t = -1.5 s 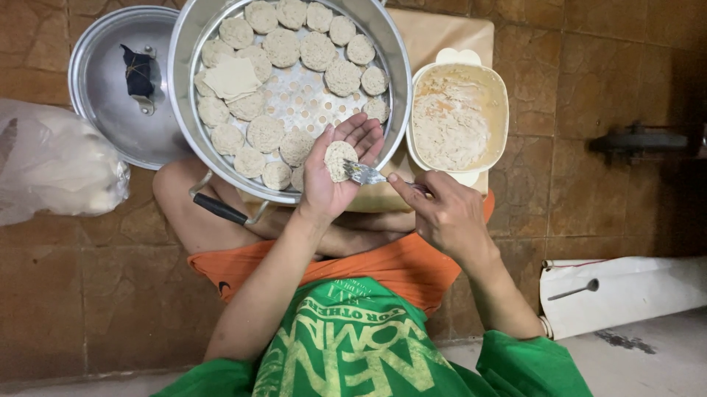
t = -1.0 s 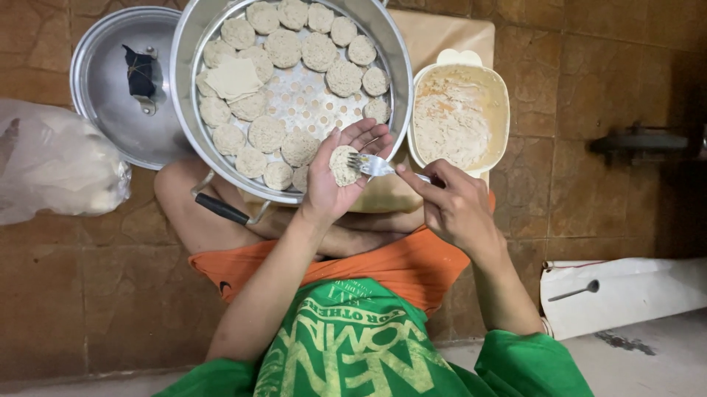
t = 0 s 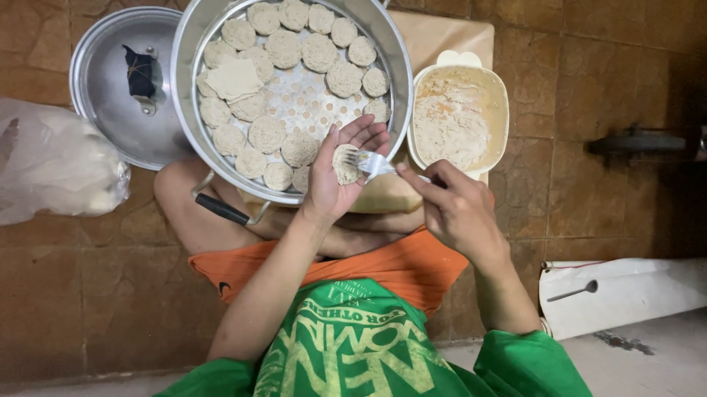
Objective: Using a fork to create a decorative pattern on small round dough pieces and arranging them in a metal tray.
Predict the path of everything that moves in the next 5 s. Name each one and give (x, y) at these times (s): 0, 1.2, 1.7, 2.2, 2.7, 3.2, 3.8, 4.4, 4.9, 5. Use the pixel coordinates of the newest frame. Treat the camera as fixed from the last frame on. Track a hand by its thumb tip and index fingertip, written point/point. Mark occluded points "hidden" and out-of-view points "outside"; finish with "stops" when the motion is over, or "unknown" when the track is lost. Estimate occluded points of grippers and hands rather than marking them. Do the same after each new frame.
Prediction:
metal fork: (389, 168) (381, 166) (391, 179) (396, 181) (396, 179) (376, 179) (380, 175) (376, 181) (395, 174) (396, 170)
left hand: (336, 127)/(371, 115) (331, 124)/(371, 115) (325, 122)/(364, 113) (321, 122)/(362, 113) (333, 127)/(366, 114) (331, 127)/(368, 114) (326, 127)/(364, 114) (334, 126)/(363, 111) (343, 139)/(368, 108) (342, 138)/(373, 110)
right hand: (430, 186)/(402, 177) (425, 183)/(393, 174) (435, 191)/(400, 182) (439, 194)/(406, 183) (440, 189)/(407, 181) (420, 192)/(387, 183) (424, 185)/(388, 173) (418, 186)/(385, 182) (433, 181)/(406, 178) (435, 177)/(406, 171)

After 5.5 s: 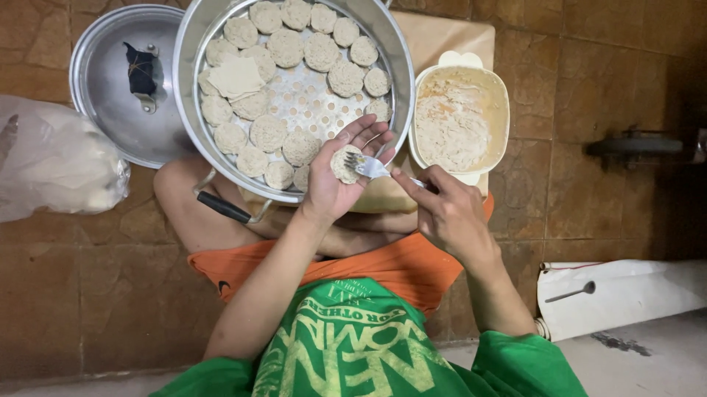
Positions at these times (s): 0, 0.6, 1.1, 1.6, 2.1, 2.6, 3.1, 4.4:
metal fork: (386, 172) (380, 176) (396, 170) (391, 179) (400, 173) (384, 172) (390, 175) (395, 173)
left hand: (347, 137)/(372, 117) (348, 135)/(372, 116) (335, 130)/(365, 107) (337, 133)/(364, 115) (339, 134)/(362, 116) (345, 134)/(368, 117) (339, 129)/(364, 116) (331, 126)/(366, 111)
right hand: (426, 190)/(395, 180) (419, 194)/(387, 182) (436, 186)/(405, 175) (431, 192)/(400, 184) (443, 191)/(412, 178) (421, 191)/(393, 177) (428, 186)/(401, 181) (438, 186)/(407, 176)

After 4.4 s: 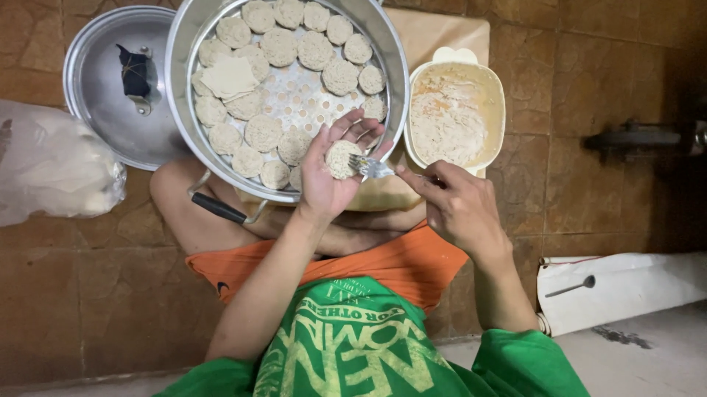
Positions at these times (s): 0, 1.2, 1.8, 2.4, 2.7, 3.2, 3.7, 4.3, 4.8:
metal fork: (390, 172) (393, 174) (374, 176) (376, 178) (384, 173) (375, 168) (372, 166) (393, 162) (393, 173)
left hand: (325, 126)/(359, 110) (325, 126)/(349, 109) (333, 134)/(356, 115) (329, 129)/(354, 114) (328, 129)/(349, 113) (334, 132)/(354, 116) (332, 129)/(353, 114) (333, 140)/(360, 110) (332, 132)/(349, 112)
right hand: (433, 184)/(401, 174) (436, 184)/(402, 176) (416, 191)/(382, 179) (421, 190)/(385, 181) (425, 187)/(395, 179) (416, 183)/(386, 174) (410, 185)/(378, 173) (433, 179)/(405, 167) (435, 187)/(403, 177)

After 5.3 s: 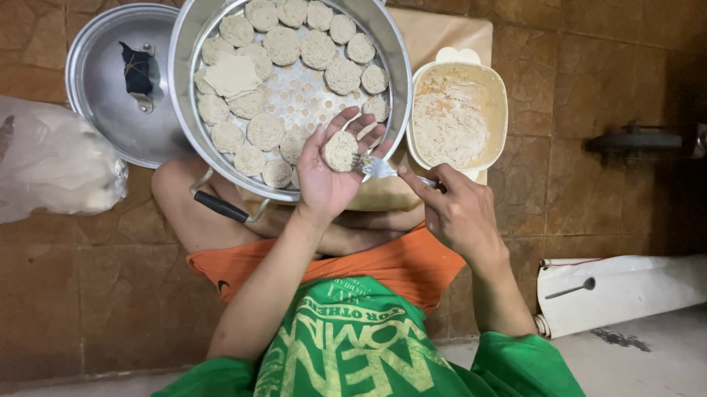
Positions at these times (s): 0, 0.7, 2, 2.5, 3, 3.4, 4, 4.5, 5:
metal fork: (393, 171) (367, 178) (381, 163) (368, 170) (387, 169) (395, 168) (392, 167) (411, 161) (488, 137)
right hand: (432, 186)/(402, 176) (408, 188)/(374, 179) (418, 183)/(391, 171) (410, 183)/(379, 171) (428, 182)/(398, 175) (434, 182)/(404, 172) (430, 186)/(402, 173) (443, 186)/(422, 170) (510, 151)/(503, 148)

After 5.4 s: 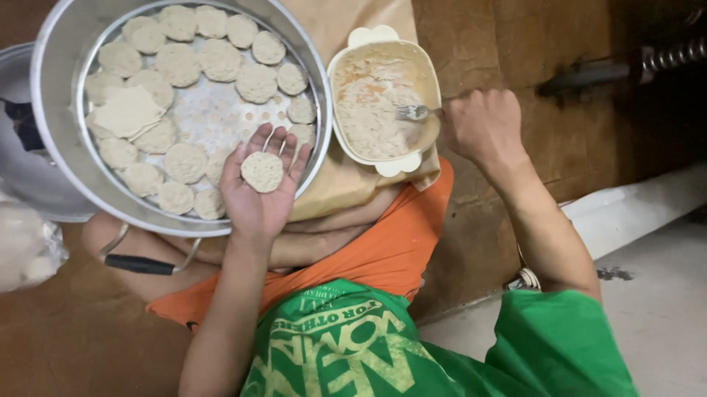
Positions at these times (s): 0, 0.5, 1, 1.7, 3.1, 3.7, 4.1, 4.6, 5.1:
metal fork: (430, 111) (415, 111) (407, 110) (396, 106) (384, 113) (346, 132) (322, 161) (305, 169) (304, 170)
small round dough piece: (262, 172) (264, 169) (302, 133) (299, 132) (302, 131) (287, 139) (280, 166) (264, 177) (256, 180)
left hand: (242, 145)/(268, 125) (250, 145)/(272, 126) (290, 106)/(316, 91) (290, 108)/(316, 94) (293, 106)/(319, 89) (264, 110)/(303, 84) (262, 134)/(304, 111) (249, 148)/(271, 124) (231, 151)/(266, 132)
right hand: (445, 118)/(460, 126) (440, 121)/(445, 123) (431, 119)/(432, 122) (418, 110)/(426, 112) (398, 117)/(409, 121) (385, 147)/(360, 138) (359, 158)/(332, 158) (350, 159)/(319, 165) (347, 165)/(319, 170)

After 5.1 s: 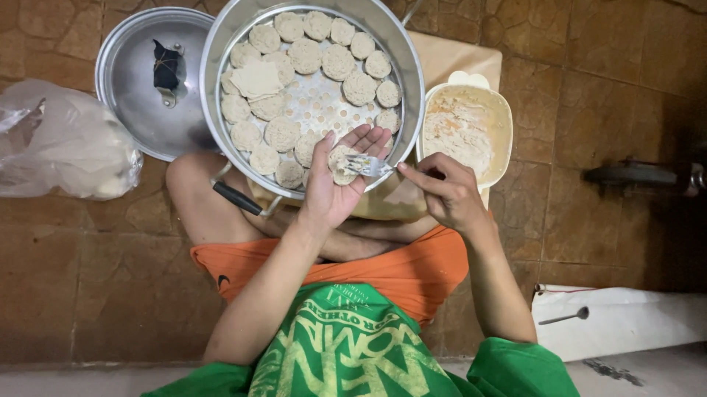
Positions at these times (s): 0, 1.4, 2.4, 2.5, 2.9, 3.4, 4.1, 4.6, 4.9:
metal fork: (388, 168) (376, 167) (374, 165) (371, 165) (377, 168) (377, 171) (389, 167) (386, 173) (388, 173)
right hand: (425, 175)/(402, 171) (411, 178)/(387, 168) (409, 181)/(385, 169) (407, 184)/(381, 172) (411, 180)/(387, 170) (417, 178)/(385, 172) (430, 182)/(405, 173) stops

